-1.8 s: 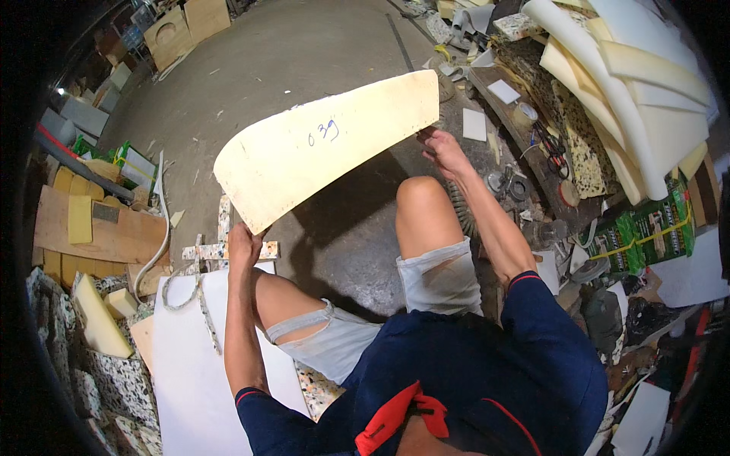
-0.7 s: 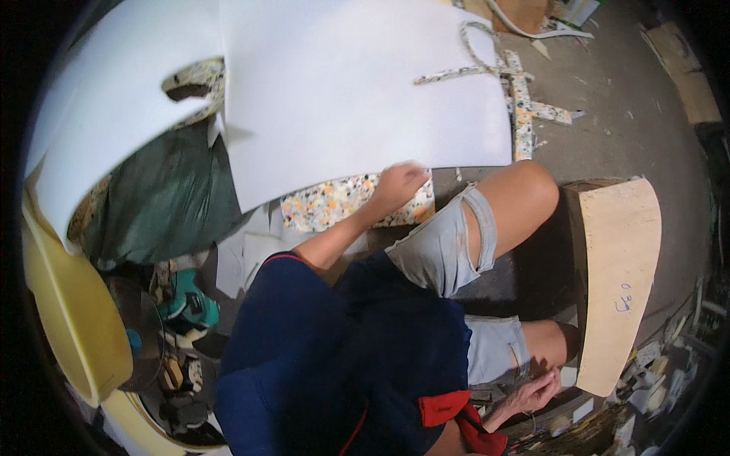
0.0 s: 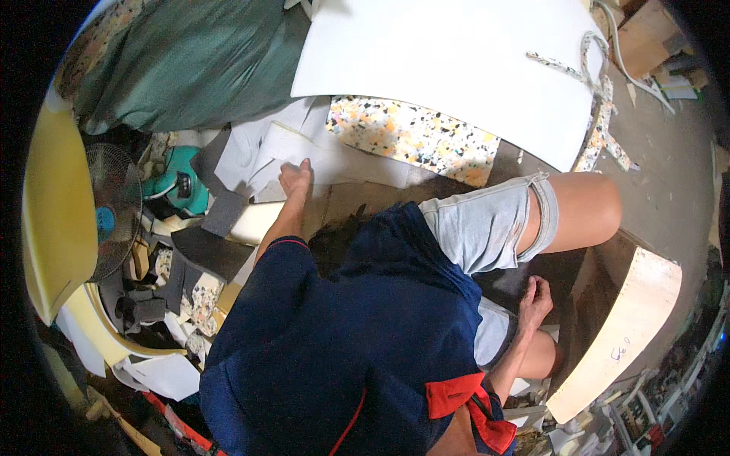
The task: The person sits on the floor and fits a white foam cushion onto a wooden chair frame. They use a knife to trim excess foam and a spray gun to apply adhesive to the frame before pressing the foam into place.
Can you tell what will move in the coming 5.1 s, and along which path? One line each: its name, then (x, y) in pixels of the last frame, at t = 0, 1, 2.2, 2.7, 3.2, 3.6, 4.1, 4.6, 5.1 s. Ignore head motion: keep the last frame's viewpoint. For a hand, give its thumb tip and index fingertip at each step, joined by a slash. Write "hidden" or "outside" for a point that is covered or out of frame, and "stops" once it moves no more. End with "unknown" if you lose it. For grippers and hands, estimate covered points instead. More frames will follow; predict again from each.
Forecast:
thin white foam sheet: (314, 154) (301, 144) outside (632, 14) (662, 206) (634, 189) (579, 153) (649, 57) (633, 13)
left hand: (309, 160)/(286, 161) (308, 166)/(304, 166) unknown
right hand: (535, 279)/(535, 280) (533, 279)/(533, 279) (469, 181)/(529, 123) (427, 116)/(424, 111) (592, 298)/(624, 254) (654, 308)/(662, 298) (684, 189)/(682, 185) (626, 145)/(646, 142) (671, 185)/(660, 170)

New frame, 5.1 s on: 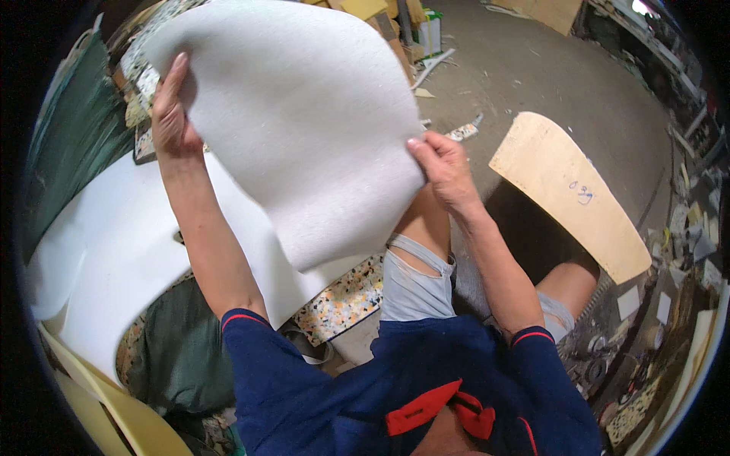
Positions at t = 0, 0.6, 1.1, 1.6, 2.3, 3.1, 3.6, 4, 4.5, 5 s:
thin white foam sheet: (302, 131) (343, 118) (365, 193) (264, 219) (287, 207) (486, 275) (532, 263) (565, 249) (573, 212) (573, 204)
left hand: (173, 65)/(183, 52) (184, 5)/outside (189, 32)/(201, 28) (200, 39)/(200, 50) (216, 34)/(229, 6) (353, 191)/(399, 191) (429, 205)/(426, 203) (486, 183)/(487, 186) (505, 170)/(497, 171) (507, 162)/(497, 164)
right hand: (410, 143)/(402, 150) (425, 204)/(421, 166) (538, 267)/(533, 231) (403, 247)/(414, 201) (378, 230)/(375, 218) (584, 310)/(588, 304) (623, 334)/(627, 329) (649, 326)/(650, 335) (663, 289)/(665, 300) (668, 270)/(674, 283)

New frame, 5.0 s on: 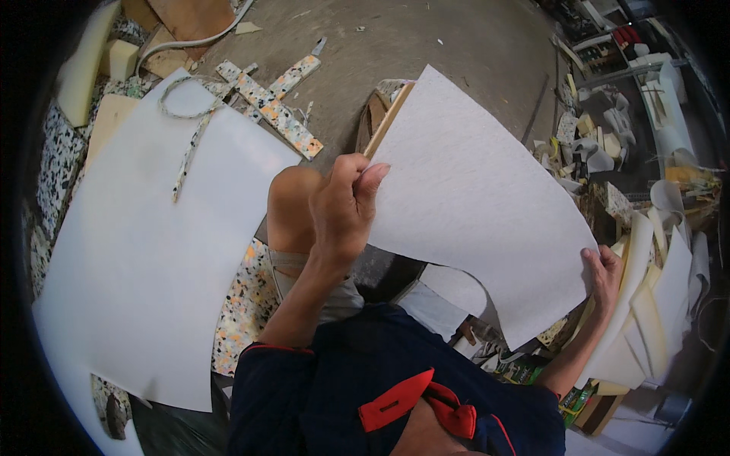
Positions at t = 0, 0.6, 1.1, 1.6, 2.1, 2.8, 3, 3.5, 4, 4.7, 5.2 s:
thin white foam sheet: (479, 199) (482, 198) (484, 196) (483, 192) (482, 192) (478, 191) (477, 192) (470, 194) (468, 198) (482, 206) (493, 220)
left hand: (383, 169)/(366, 171) (393, 158)/(374, 161) (393, 164)/(374, 164) (392, 158)/(376, 159) (390, 153)/(374, 158) (389, 151)/(368, 156) (389, 150)/(366, 154) (366, 204)/(344, 197) (357, 198)/(339, 194) (431, 194)/(389, 126) (413, 182)/(375, 117)
right hand: (585, 251)/(590, 263) (591, 240)/(594, 252) (592, 239)/(593, 250) (591, 235)/(595, 247) (590, 235)/(593, 247) (587, 236)/(588, 245) (586, 238)/(587, 246) (587, 237)/(589, 248) (586, 240)/(588, 248) (569, 243)/(573, 251) (551, 294)/(551, 283)

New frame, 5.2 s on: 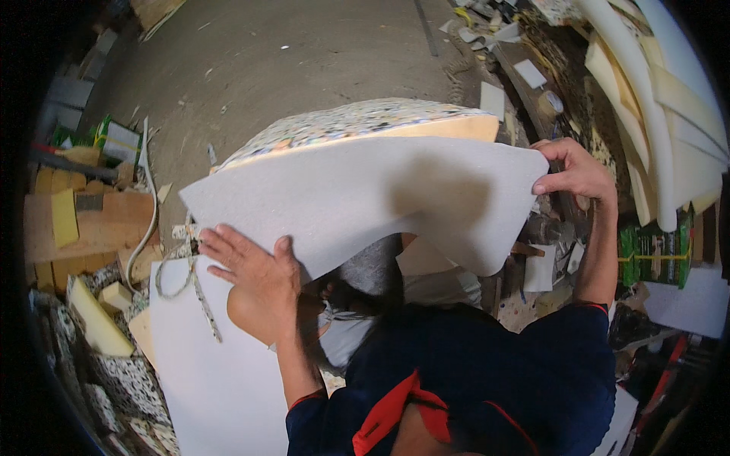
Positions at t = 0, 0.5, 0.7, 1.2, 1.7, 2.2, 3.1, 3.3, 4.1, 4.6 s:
thin white foam sheet: (371, 196) (393, 199) (388, 187) (394, 180) (366, 184) (349, 191) (333, 212) (330, 215) (332, 222) (326, 214)
left hand: (287, 231)/(217, 227) (276, 234)/(215, 229) (310, 223)/(241, 206) (379, 210)/(324, 164) (463, 204)/(448, 143) (421, 206)/(393, 151) (236, 199)/(229, 186) (236, 199)/(230, 190) (236, 221)/(231, 220) (225, 188)/(220, 185)
right hand: (534, 190)/(529, 175) (555, 149)/(560, 151) (537, 139)/(543, 143) (516, 128)/(523, 134) (505, 122)/(512, 128) (446, 154)/(470, 108) (285, 183)/(278, 161) (291, 177)/(283, 161) (291, 182)/(291, 175) (283, 156)/(291, 150)

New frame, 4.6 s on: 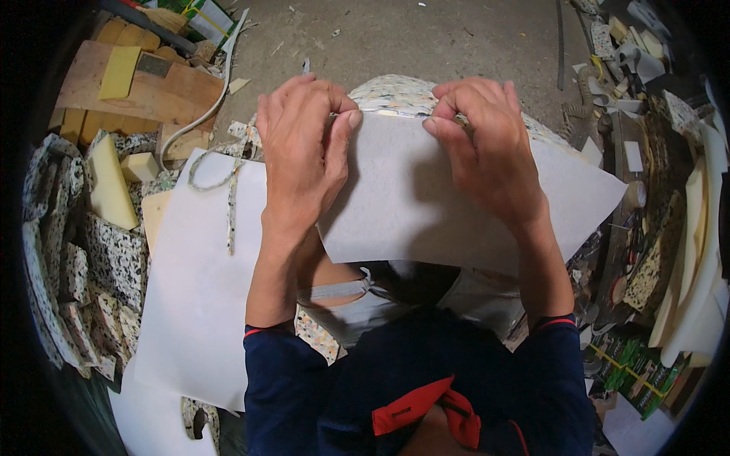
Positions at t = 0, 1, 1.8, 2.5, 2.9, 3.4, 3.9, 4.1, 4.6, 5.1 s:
thin white foam sheet: (433, 196) (457, 128) stops
left hand: (351, 116)/(347, 111) (412, 192)/(362, 116) (446, 163)/(419, 94) (413, 160)/(376, 105) (418, 141)/(387, 84) (405, 111)/(372, 57) (374, 121)/(324, 74) unknown
right hand: (438, 121)/(451, 120) (421, 174)/(463, 109) (547, 191)/(590, 164) (482, 179)/(533, 135) (587, 142)/(620, 132) (528, 112)/(558, 76) (547, 132)/(588, 97) (535, 137)/(580, 97) (577, 134)/(615, 116) (579, 156)/(616, 133)

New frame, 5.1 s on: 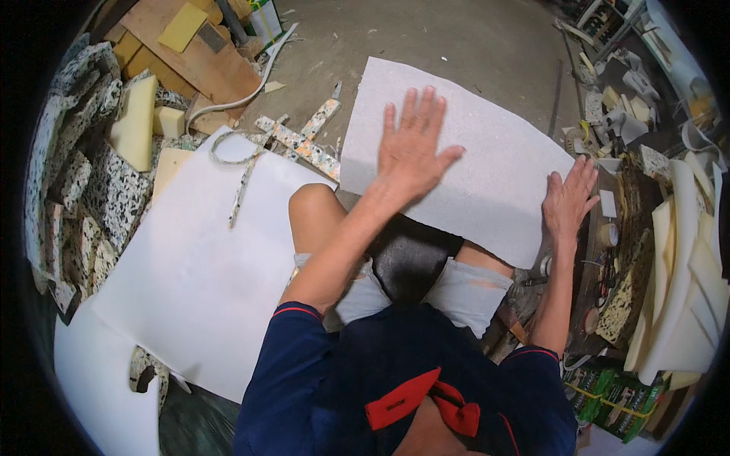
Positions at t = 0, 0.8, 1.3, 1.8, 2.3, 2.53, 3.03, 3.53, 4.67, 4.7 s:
wooden chair frame with speckled foam padding: hidden hidden hidden (451, 150) (448, 112) (482, 127) (467, 159) stops
thin white foam sheet: (456, 154) (456, 154) (446, 142) (384, 149) (366, 106) (413, 142) (410, 164) (410, 164) (320, 171) (321, 171)
long knife with wooden handle: (542, 318) (542, 318) (542, 318) (542, 318) (542, 318) (542, 318) (542, 318) (523, 331) (517, 347) (518, 349)
left hand: (460, 149)/(440, 99) (478, 149)/(465, 95) (408, 48)/(393, 18) (335, 30)/(326, 21) (309, 146)/(295, 121) (332, 192)/(315, 159) (340, 114)/(357, 118) (401, 232)/(402, 189) (267, 187)/(276, 194) (265, 189)/(272, 200)
right hand: (552, 172)/(582, 156) (506, 238)/(497, 243) (510, 210)/(500, 212) (510, 191)/(478, 179) (573, 142)/(539, 127) (590, 126)/(570, 141) (583, 223)/(570, 225) (491, 346)/(498, 349) (491, 370)/(506, 360) (502, 365)/(518, 353)

